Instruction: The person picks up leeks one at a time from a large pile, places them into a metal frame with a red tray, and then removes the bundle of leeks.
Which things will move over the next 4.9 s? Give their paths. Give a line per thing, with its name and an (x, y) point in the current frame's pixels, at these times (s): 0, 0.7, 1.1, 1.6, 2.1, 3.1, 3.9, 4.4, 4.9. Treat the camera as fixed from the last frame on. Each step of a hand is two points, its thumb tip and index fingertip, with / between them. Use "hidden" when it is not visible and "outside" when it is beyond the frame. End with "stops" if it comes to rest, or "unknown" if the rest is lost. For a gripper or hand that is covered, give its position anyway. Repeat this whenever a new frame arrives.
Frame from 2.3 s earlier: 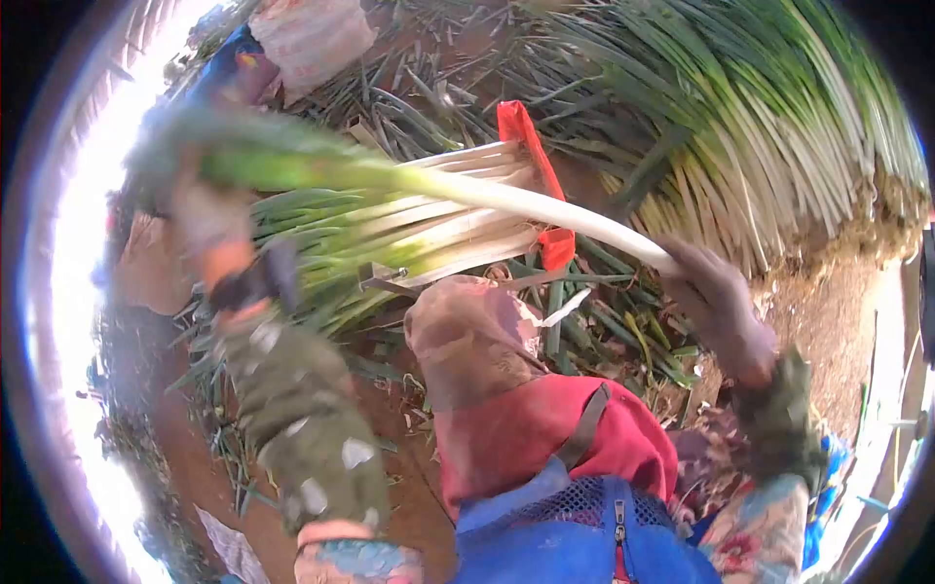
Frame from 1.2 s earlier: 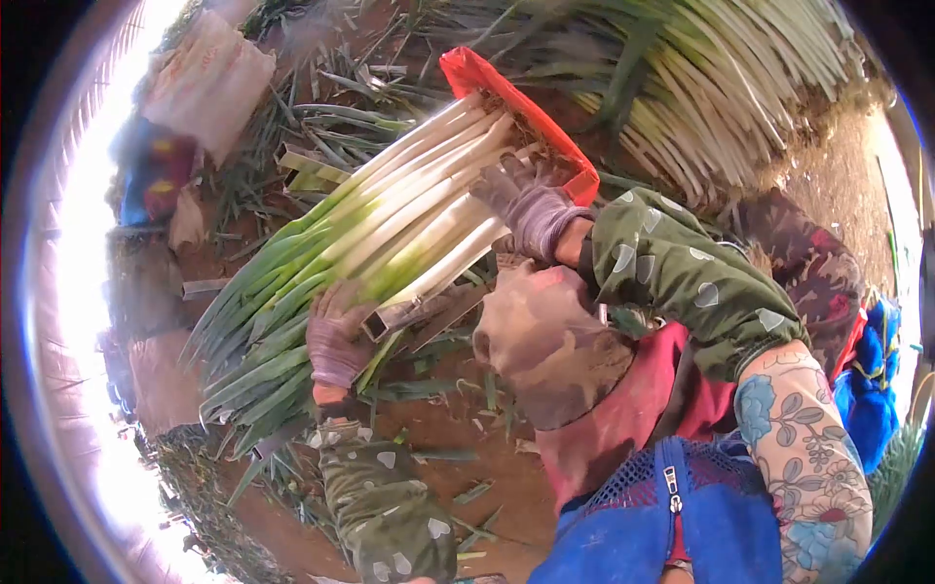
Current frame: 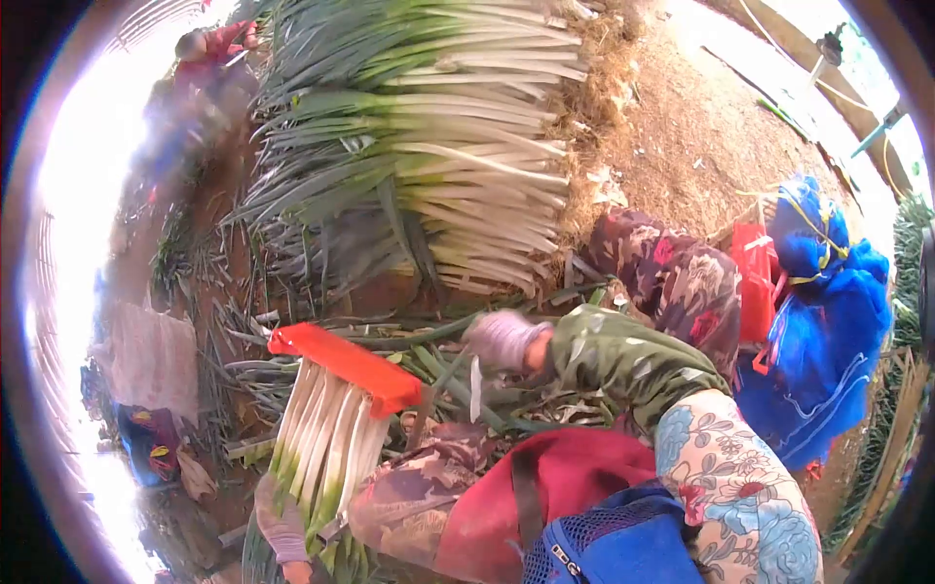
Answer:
thick leek: hidden hidden hidden (412, 211) (427, 363) (321, 512) (316, 501) hidden hidden
slender leek: (409, 147) (406, 142) (407, 168) (437, 239) stops
left hand: (291, 499)/(268, 475) (413, 308)/(418, 291) (431, 309)/(434, 294) (454, 290)/(457, 279) (349, 297)/(381, 279) (319, 570)/(308, 564) (343, 536)/(306, 517) (332, 531)/(304, 513) (301, 452)/(300, 409)
right hand: (485, 352)/(477, 348) (515, 167)/(517, 165) (521, 150)/(515, 132) (531, 318)/(523, 306) (640, 520)/(625, 483) (329, 408)/(323, 398) (336, 441)/(317, 423) (341, 452)/(322, 428) (483, 299)/(471, 291)

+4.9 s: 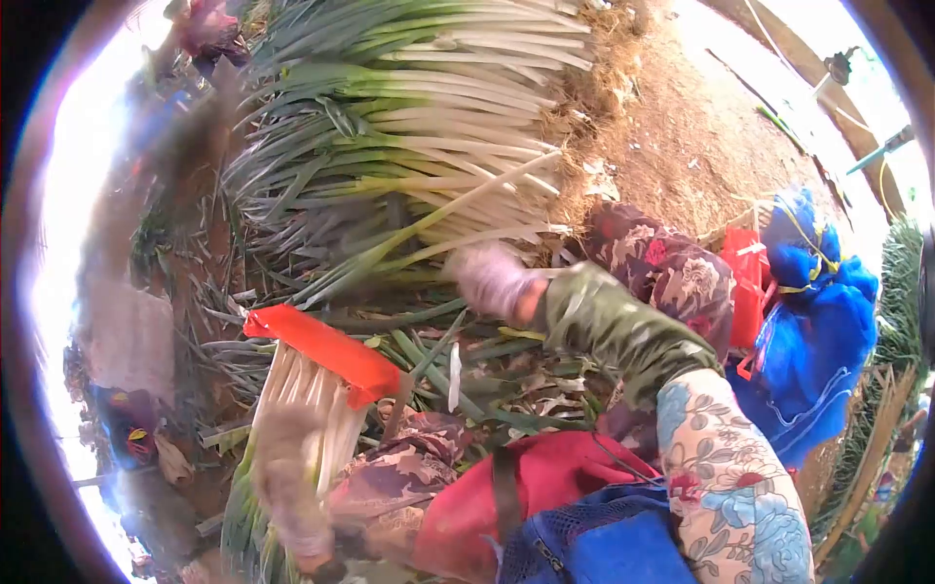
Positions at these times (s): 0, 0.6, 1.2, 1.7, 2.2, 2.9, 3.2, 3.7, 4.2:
slender leek: (424, 223) (425, 250) (422, 273) (470, 303) (345, 286) (248, 438) (257, 428) (262, 424) (255, 425)
left hand: (276, 454)/(275, 405) (388, 308)/(400, 298) (429, 323)/(430, 304) (471, 325)/(453, 272) (247, 378)/(237, 372) (234, 480)/(229, 470) (250, 466)/(234, 452) (251, 463)/(243, 454) (245, 468)/(227, 443)
right hand: (469, 288)/(456, 279) (535, 218)/(530, 208) (532, 279)/(528, 248) (638, 312)/(616, 287) (769, 392)/(763, 352) (276, 372)/(267, 359) (279, 376)/(269, 356) (276, 394)/(273, 381) (489, 343)/(484, 337)

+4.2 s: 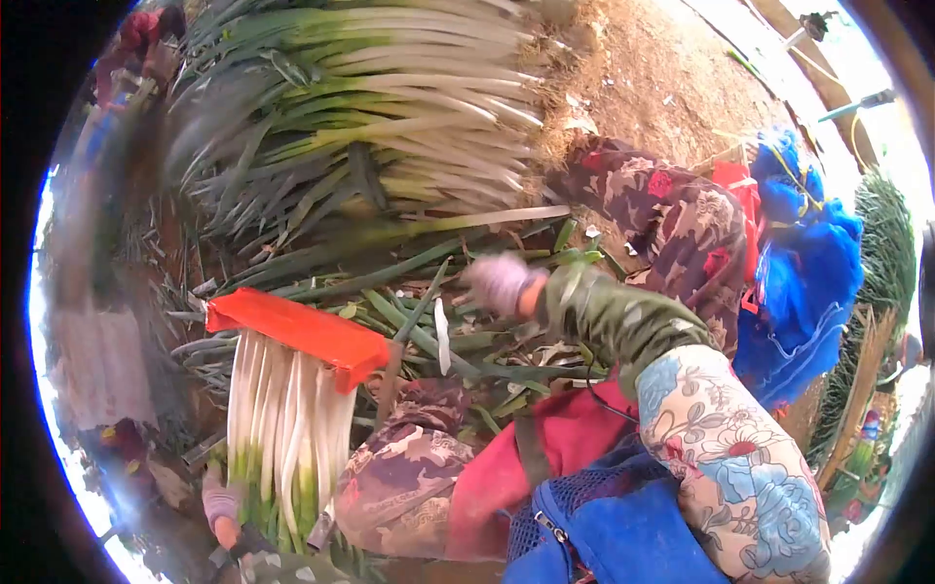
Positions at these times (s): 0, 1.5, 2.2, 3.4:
thick straight leek: hidden outside (236, 461) (237, 473)
right hand: (479, 294)/(472, 289) (645, 563)/(581, 582) (270, 381)/(239, 366) (258, 414)/(229, 396)

